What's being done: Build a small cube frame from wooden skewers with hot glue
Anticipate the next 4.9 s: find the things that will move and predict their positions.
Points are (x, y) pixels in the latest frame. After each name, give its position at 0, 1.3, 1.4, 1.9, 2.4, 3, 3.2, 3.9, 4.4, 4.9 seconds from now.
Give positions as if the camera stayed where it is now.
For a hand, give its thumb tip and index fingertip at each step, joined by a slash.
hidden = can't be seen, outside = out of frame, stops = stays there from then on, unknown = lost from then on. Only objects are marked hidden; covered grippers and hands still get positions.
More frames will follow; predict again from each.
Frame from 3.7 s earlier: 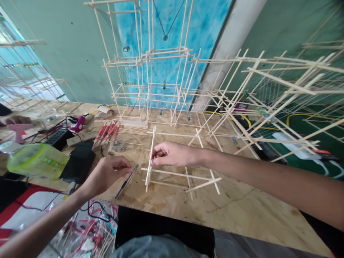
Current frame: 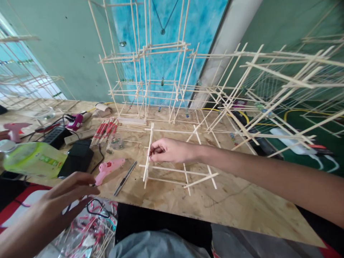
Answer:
left hand: (94, 194)/(101, 192) (147, 181)/(153, 154) (147, 179)/(153, 154) (147, 181)/(150, 152) (140, 153)/(149, 150) (149, 156)/(151, 160) (148, 147)/(148, 149) (154, 150)/(140, 161) (155, 150)/(138, 161) (156, 152)/(138, 160)
right hand: (148, 161)/(148, 162) (148, 161)/(147, 162) (148, 162)/(147, 162) (147, 161)/(147, 163) (146, 163)/(150, 162) (149, 161)/(150, 162) (148, 161)/(150, 162) (148, 164)/(151, 164) (157, 153)/(152, 155) (228, 162)/(218, 158)

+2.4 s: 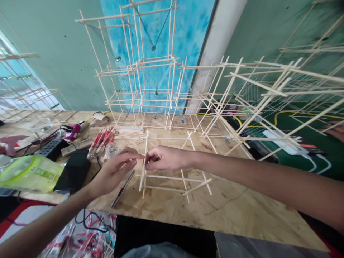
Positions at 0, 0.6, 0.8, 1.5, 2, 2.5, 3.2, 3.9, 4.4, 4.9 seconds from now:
left hand: (136, 163)/(145, 159) (144, 166)/(147, 169) (144, 156)/(144, 158) (150, 158)/(137, 170) (151, 159)/(135, 171) (152, 161)/(135, 170) (153, 159)/(137, 169) (152, 158)/(134, 167) (120, 171)/(108, 186) (145, 245)/outside
right hand: (143, 172)/(146, 171) (145, 170)/(146, 171) (145, 170)/(146, 171) (144, 173)/(147, 173) (152, 162)/(148, 164) (221, 167)/(212, 164) (188, 192)/(186, 193) (206, 197)/(201, 192) (215, 217)/(206, 217) (212, 223)/(206, 226)

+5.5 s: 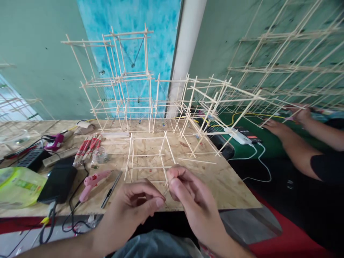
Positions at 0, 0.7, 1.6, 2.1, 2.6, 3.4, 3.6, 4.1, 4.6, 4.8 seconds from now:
thin dark thread: (166, 191) hidden hidden (151, 197) (155, 199) (153, 194) (153, 193) (154, 195) (149, 191) (149, 192)
left hand: (167, 199)/(164, 206) (157, 196)/(148, 206) (153, 198)/(144, 210) (154, 197)/(150, 207) (151, 193)/(154, 196) (152, 192)/(154, 193) (153, 191)/(154, 193) (155, 190)/(154, 192) (144, 183)/(148, 187) (147, 183)/(145, 189)
right hand: (170, 175)/(167, 182) (222, 116)/(224, 122) (217, 133)/(217, 139) (155, 195)/(152, 200) (157, 192)/(154, 195) (155, 190)/(155, 195) (155, 190)/(155, 196) (157, 189)/(151, 191) (158, 194)/(143, 187) (157, 188)/(147, 187)

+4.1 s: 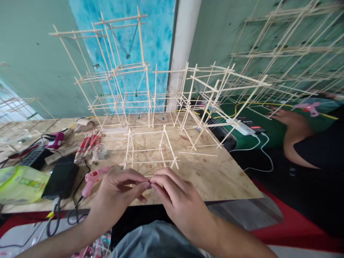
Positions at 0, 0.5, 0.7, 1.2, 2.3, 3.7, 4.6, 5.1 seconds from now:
thin dark thread: (151, 190) (146, 186) (146, 187) (146, 195) (143, 191) (174, 193) (171, 192) (159, 201)
left hand: (152, 185)/(152, 187) (141, 178)/(145, 182) (144, 179)/(142, 184) (142, 178)/(142, 182) (137, 173)/(136, 176) (148, 207)/(149, 187) (155, 196)/(162, 202) (160, 206)/(154, 206)
right hand: (154, 184)/(148, 186) (155, 189)/(140, 182) (153, 183)/(143, 183) (142, 183)/(144, 187) (152, 214)/(148, 214) (170, 204)/(169, 206) (164, 197)/(167, 203) (173, 208)/(175, 202)

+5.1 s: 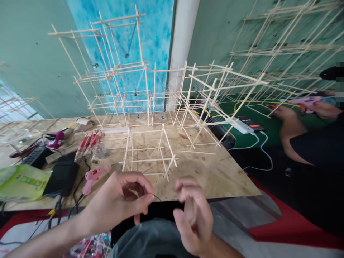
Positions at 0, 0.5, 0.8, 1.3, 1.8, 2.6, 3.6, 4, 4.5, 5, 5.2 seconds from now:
thin dark thread: (156, 197) (152, 191) (152, 190) (153, 189) (152, 187) (153, 187) hidden hidden hidden hidden hidden
dark glass marble: hidden hidden hidden hidden hidden hidden hidden hidden (102, 172) (160, 181) (163, 177)
left hand: (158, 202)/(152, 202) (155, 195)/(149, 197) (153, 192)/(147, 193) (152, 182)/(153, 190) (151, 182)/(151, 190) (151, 183)/(151, 186) (107, 152)/(104, 151) (109, 152)/(105, 152) (101, 175)/(104, 168) (163, 187)/(162, 177) (171, 189)/(164, 175)
right hand: (170, 204)/(172, 198) (152, 190)/(153, 195) (154, 190)/(154, 195) (153, 187)/(155, 194) (152, 186)/(154, 192) (152, 184)/(153, 190) (146, 199)/(147, 209) (147, 198)/(149, 207) (150, 196)/(149, 203) (167, 179)/(164, 181) (169, 175)/(165, 178)

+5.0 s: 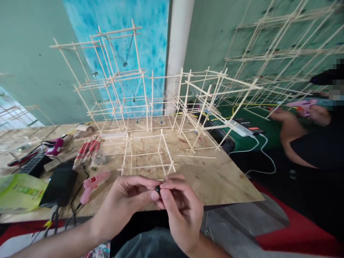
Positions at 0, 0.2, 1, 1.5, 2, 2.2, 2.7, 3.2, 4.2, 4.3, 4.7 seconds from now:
dark glass marble: (158, 189) (161, 185) (163, 182) (164, 180) (162, 178) (162, 179) (161, 179) (162, 186) (163, 195) stops
left hand: (160, 196)/(160, 186) (169, 198)/(162, 183) (166, 186)/(164, 183) (164, 184)/(164, 178) (164, 184)/(162, 172) (164, 183)/(162, 174) (161, 182)/(161, 175) (162, 185)/(160, 181) (165, 194)/(162, 191) (165, 195)/(162, 193) (163, 192)/(161, 193)
right hand: (165, 187)/(162, 190) (167, 183)/(163, 186) (168, 179)/(166, 180) (168, 176)/(165, 177) (169, 181)/(168, 185) (168, 181)/(167, 187) (165, 184)/(165, 187) (167, 195)/(167, 184) (161, 200)/(164, 189) stops

